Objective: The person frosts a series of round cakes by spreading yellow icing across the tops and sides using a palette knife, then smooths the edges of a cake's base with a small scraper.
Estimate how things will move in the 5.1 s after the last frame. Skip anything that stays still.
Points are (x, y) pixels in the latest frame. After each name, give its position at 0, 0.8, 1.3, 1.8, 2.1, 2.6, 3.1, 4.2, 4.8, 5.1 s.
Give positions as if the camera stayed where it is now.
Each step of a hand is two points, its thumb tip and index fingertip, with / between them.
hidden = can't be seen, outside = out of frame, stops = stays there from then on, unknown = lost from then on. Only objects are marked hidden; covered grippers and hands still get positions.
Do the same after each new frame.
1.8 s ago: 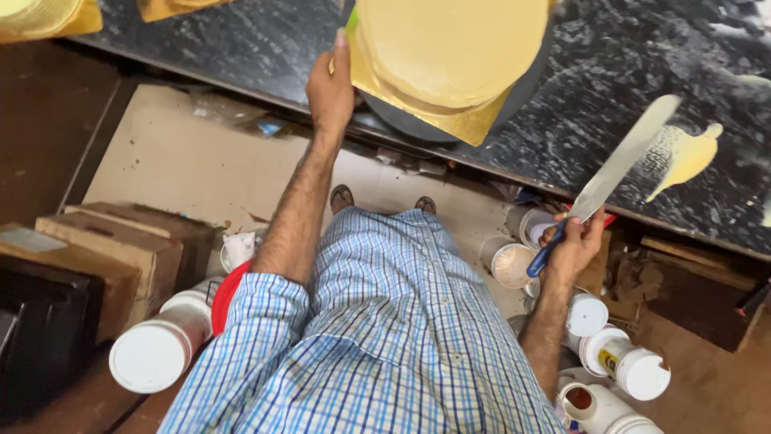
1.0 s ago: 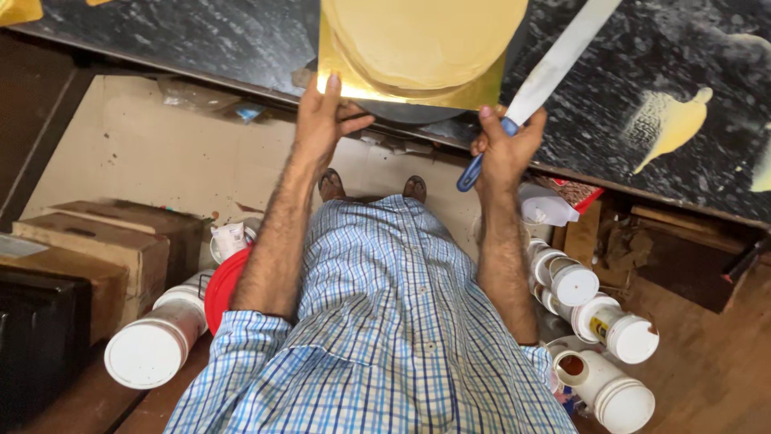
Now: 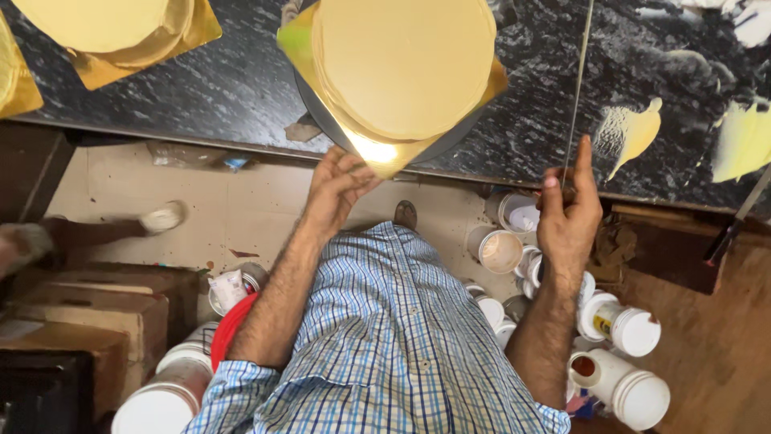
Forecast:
round yellow frosted cake on gold board: (402, 60) (453, 71) (453, 84) (454, 83) (464, 85) (467, 94) (470, 92) (460, 98) (467, 95) (467, 92)
dark round cake turntable: (395, 106) (432, 118) (437, 127) (437, 130) (443, 131) (446, 137) (447, 136) (441, 132) (448, 133) (447, 131)
palette knife with blue handle: (576, 108) (616, 123) (546, 120) (527, 121) (505, 125) (518, 130) (520, 131) (499, 136) stops
left hand: (357, 169)/(351, 136) (376, 152)/(346, 97) (369, 166)/(364, 112) (384, 179)/(384, 139) (390, 182)/(389, 135) (392, 184)/(381, 130) (351, 119)/(360, 107) (412, 177)/(405, 141) (424, 226)/(430, 175) (426, 188)/(426, 151)
right hand: (548, 179)/(587, 138) (567, 217)/(600, 181) (533, 170)/(549, 142) (518, 174)/(532, 142) (498, 189)/(510, 156) (512, 191)/(523, 159) (515, 192)/(525, 161) (494, 195)/(505, 160) (493, 193)/(504, 158) (489, 192)/(501, 157)

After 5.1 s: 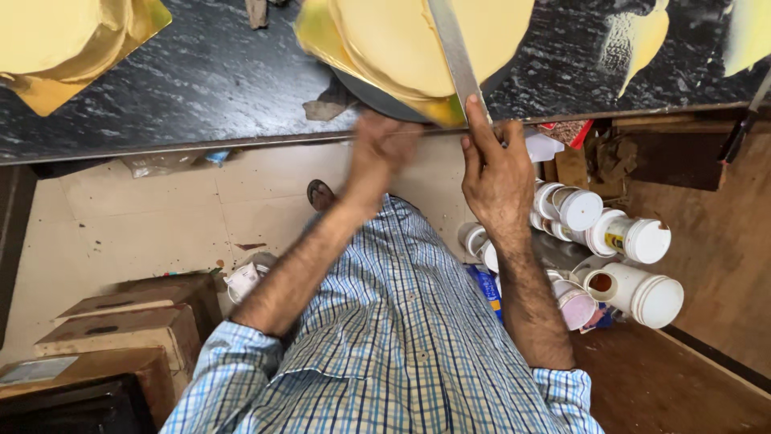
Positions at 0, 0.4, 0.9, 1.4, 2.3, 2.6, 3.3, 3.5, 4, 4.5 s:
round yellow frosted cake on gold board: (430, 30) (446, 19) outside (342, 22) outside (395, 18) (389, 45) (382, 46) (380, 52) (379, 59)
dark round cake turntable: (416, 80) (427, 71) (402, 19) (343, 18) (380, 49) (388, 72) (389, 82) (393, 83) (379, 90) (377, 95)
palette knife with blue handle: (464, 75) (406, 83) (594, 29) stops
small shiny rectangular scraper: hidden hidden hidden outside (526, 60) (526, 87) (535, 63) (536, 42) (501, 52) (500, 53)
left hand: (402, 147)/(397, 106) (400, 176)/(402, 123) (333, 81)/(339, 78) (280, 99)/(285, 93) (311, 98)/(317, 98) (336, 112)/(329, 97) (378, 135)/(362, 112) (384, 150)/(365, 116) (391, 174)/(391, 128) (370, 167)/(345, 128)
right hand: (466, 140)/(473, 99) (425, 161)/(426, 117) (562, 93)/(582, 60) outside (536, 61)/(529, 38) (537, 89)/(551, 56) (531, 70)/(562, 42) (548, 55)/(549, 43) (501, 74)/(498, 63) (499, 73)/(496, 60)

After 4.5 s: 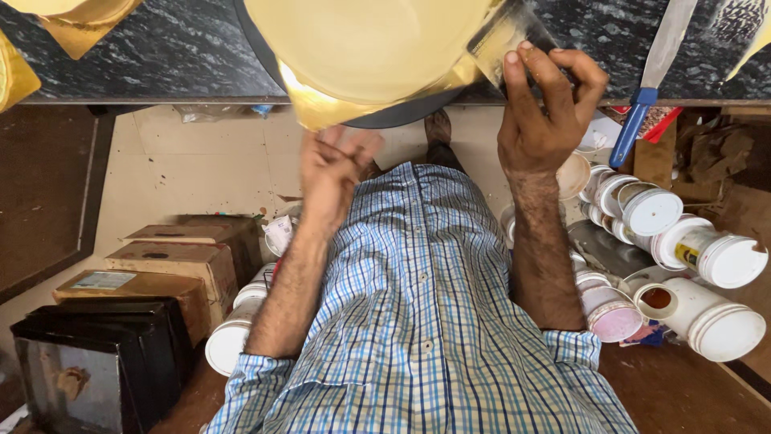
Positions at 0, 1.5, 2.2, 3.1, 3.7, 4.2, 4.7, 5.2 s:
round yellow frosted cake on gold board: (367, 36) (367, 37) (367, 35) (366, 35) (353, 34) outside outside outside
dark round cake turntable: (364, 82) (365, 83) (366, 83) (371, 84) (363, 81) (365, 55) outside outside
small shiny rectangular scraper: (511, 46) (504, 47) (492, 49) (478, 62) (469, 63) (463, 97) (571, 12) outside
left hand: (352, 168)/(326, 120) (361, 180)/(350, 116) (332, 154)/(300, 97) (366, 189)/(366, 127) (347, 158)/(318, 99) (328, 140)/(308, 81) (301, 64)/(304, 47) (290, 56)/(292, 42)
right hand: (510, 72)/(505, 55) (505, 77)/(502, 59) (502, 90)/(501, 62) (493, 97)/(493, 69) (487, 101)/(488, 75) (505, 113)/(512, 87) (558, 33)/(554, 10) outside

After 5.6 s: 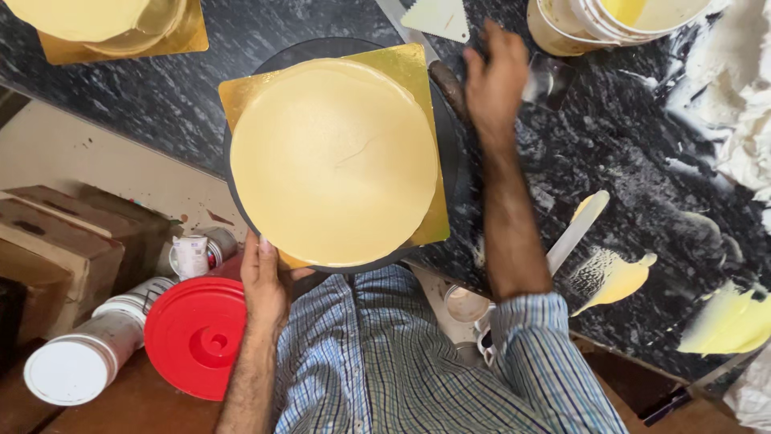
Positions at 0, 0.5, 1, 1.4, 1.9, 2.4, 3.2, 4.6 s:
round yellow frosted cake on gold board: (334, 162) (353, 155) (341, 217) (322, 245) (292, 256) (270, 235) (283, 251) (337, 197)
dark round cake turntable: (342, 157) (352, 158) (333, 243) (317, 275) (303, 281) (286, 262) (295, 277) (334, 234)
white triangular serrated icing comb: (438, 16) (465, 24) (515, 204) (448, 343) (397, 344) (387, 344) (387, 335) (473, 283)
left hand: (261, 237)/(268, 211) (252, 232)/(253, 206) (211, 229)/(229, 196) (257, 294)/(258, 262) (283, 351)/(289, 293) (253, 317)/(241, 261) (297, 364)/(324, 311) (207, 247)/(243, 226)
right hand: (469, 54)/(491, 26) (463, 62)/(477, 52) (520, 212)/(522, 206) (445, 352)/(450, 346) (388, 344)/(406, 345) (381, 349)/(401, 353) (380, 348)/(400, 349) (463, 304)/(467, 292)

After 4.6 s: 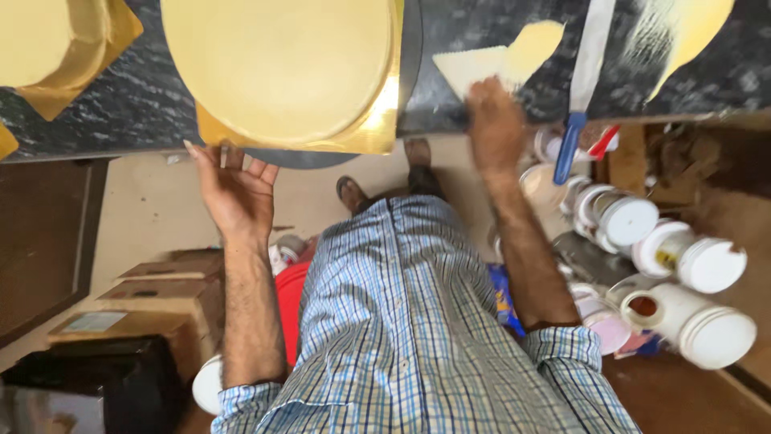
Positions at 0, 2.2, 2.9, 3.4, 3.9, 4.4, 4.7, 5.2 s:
round yellow frosted cake on gold board: (283, 58) hidden (320, 112) (302, 92) (308, 111) (281, 123) (270, 125) (272, 125)
dark round cake turntable: (307, 102) hidden (331, 142) (321, 130) (326, 143) (305, 152) stops
small shiny rectangular scraper: hidden (423, 76) (424, 89) (517, 15) (475, 57) (433, 97) (448, 95) (453, 92)
right hand: (482, 103)/(476, 84) (447, 64)/(451, 58) (444, 80)/(447, 71) (543, 17)/(546, 17) (518, 30)/(525, 39) (440, 115)/(448, 107) (436, 115)/(442, 105) (440, 109)/(447, 101)

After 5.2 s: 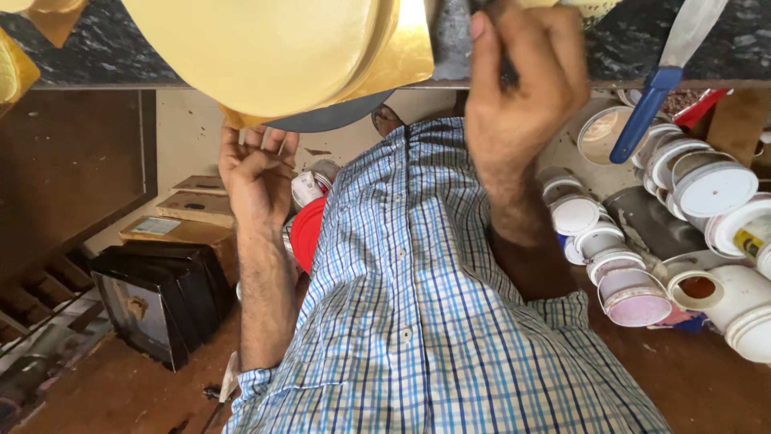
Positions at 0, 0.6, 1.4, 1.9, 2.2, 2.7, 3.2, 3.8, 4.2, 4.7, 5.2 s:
round yellow frosted cake on gold board: (258, 41) (257, 37) (251, 45) (250, 40) (253, 40) (255, 36) (254, 33) (246, 31) (248, 27) (241, 29) (240, 28)
dark round cake turntable: (299, 80) (302, 79) (292, 84) (293, 80) (294, 80) (295, 79) (297, 76) (288, 73) stops
small shiny rectangular scraper: (482, 7) (427, 13) (480, 11) (486, 9) (468, 11) (445, 18) (433, 13) (484, 3) (440, 6) (466, 1) outside
right hand: (461, 33)/(472, 21) (447, 38)/(458, 29) (460, 31)/(470, 15) (462, 30)/(475, 6) (462, 32)/(468, 27) (461, 31)/(469, 14) (452, 29)/(462, 15) (456, 25)/(469, 5) (452, 29)/(463, 19) (454, 22)/(460, 18) (457, 20)/(468, 2)

